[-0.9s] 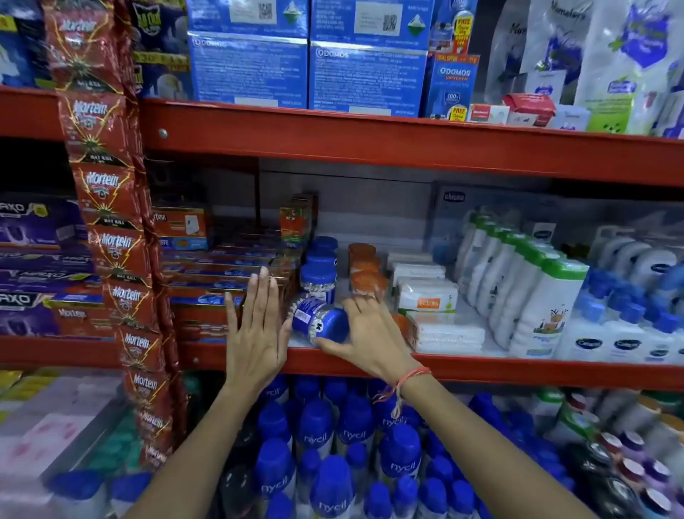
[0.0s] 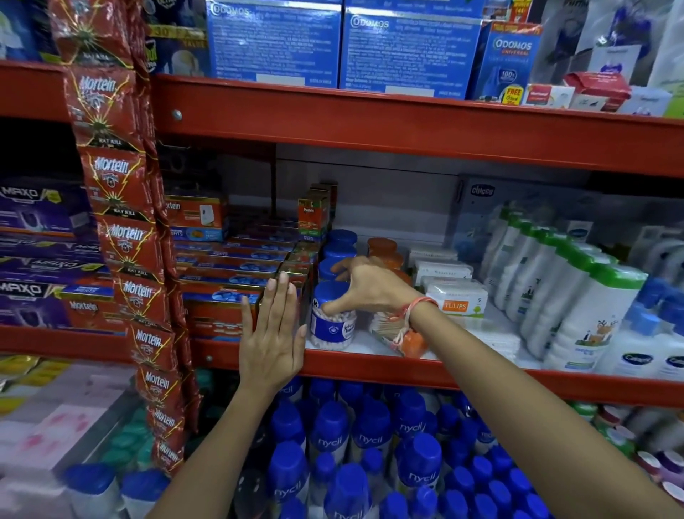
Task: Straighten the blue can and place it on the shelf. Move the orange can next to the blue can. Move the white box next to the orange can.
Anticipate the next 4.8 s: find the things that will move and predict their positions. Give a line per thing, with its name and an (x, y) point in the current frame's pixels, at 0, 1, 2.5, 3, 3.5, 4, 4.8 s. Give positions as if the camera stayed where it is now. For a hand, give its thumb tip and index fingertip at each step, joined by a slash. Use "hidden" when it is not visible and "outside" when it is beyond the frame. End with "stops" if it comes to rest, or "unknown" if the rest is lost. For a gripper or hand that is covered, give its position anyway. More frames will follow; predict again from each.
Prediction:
white cotton swab box: (494, 340) (494, 340) (487, 344) (485, 346) (490, 348) (486, 349) (475, 336)
left hand: (300, 319)/(287, 281) (301, 320)/(287, 281) (317, 316)/(296, 272) (324, 315)/(310, 269) (317, 320)/(298, 277) (314, 325)/(296, 281) (323, 319)/(303, 275)
right hand: (320, 303)/(345, 285) (397, 349)/(414, 327) (458, 304)/(483, 316) (470, 338)/(498, 329) (478, 334)/(502, 340) (474, 328)/(496, 339) (488, 340)/(485, 313)

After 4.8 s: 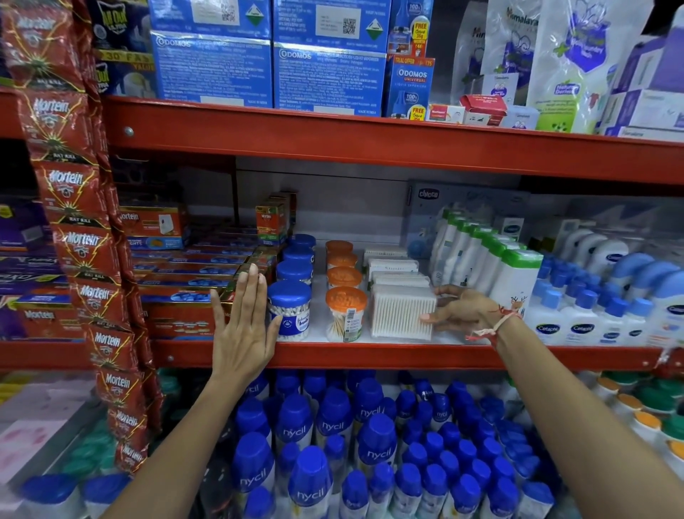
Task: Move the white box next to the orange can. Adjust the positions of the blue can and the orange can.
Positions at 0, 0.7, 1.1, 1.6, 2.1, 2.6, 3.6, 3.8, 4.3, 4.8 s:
white cotton swab box: (403, 314) (378, 308) stops
left hand: (277, 312)/(257, 272) (271, 308)/(252, 272) (268, 310)/(252, 274) (267, 311)/(253, 274) (267, 310)/(253, 274) (266, 312)/(253, 275) (266, 311)/(254, 275) (266, 311)/(253, 275) (267, 311)/(254, 276) (365, 292)/(368, 287)
right hand: (426, 322)/(426, 300) (338, 287)/(322, 254) (300, 301)/(286, 281) (288, 308)/(284, 284) (282, 304)/(285, 286) (347, 318)/(335, 287) (345, 317)/(338, 285) (353, 290)/(347, 272) (339, 311)/(340, 281) (417, 264)/(431, 271)

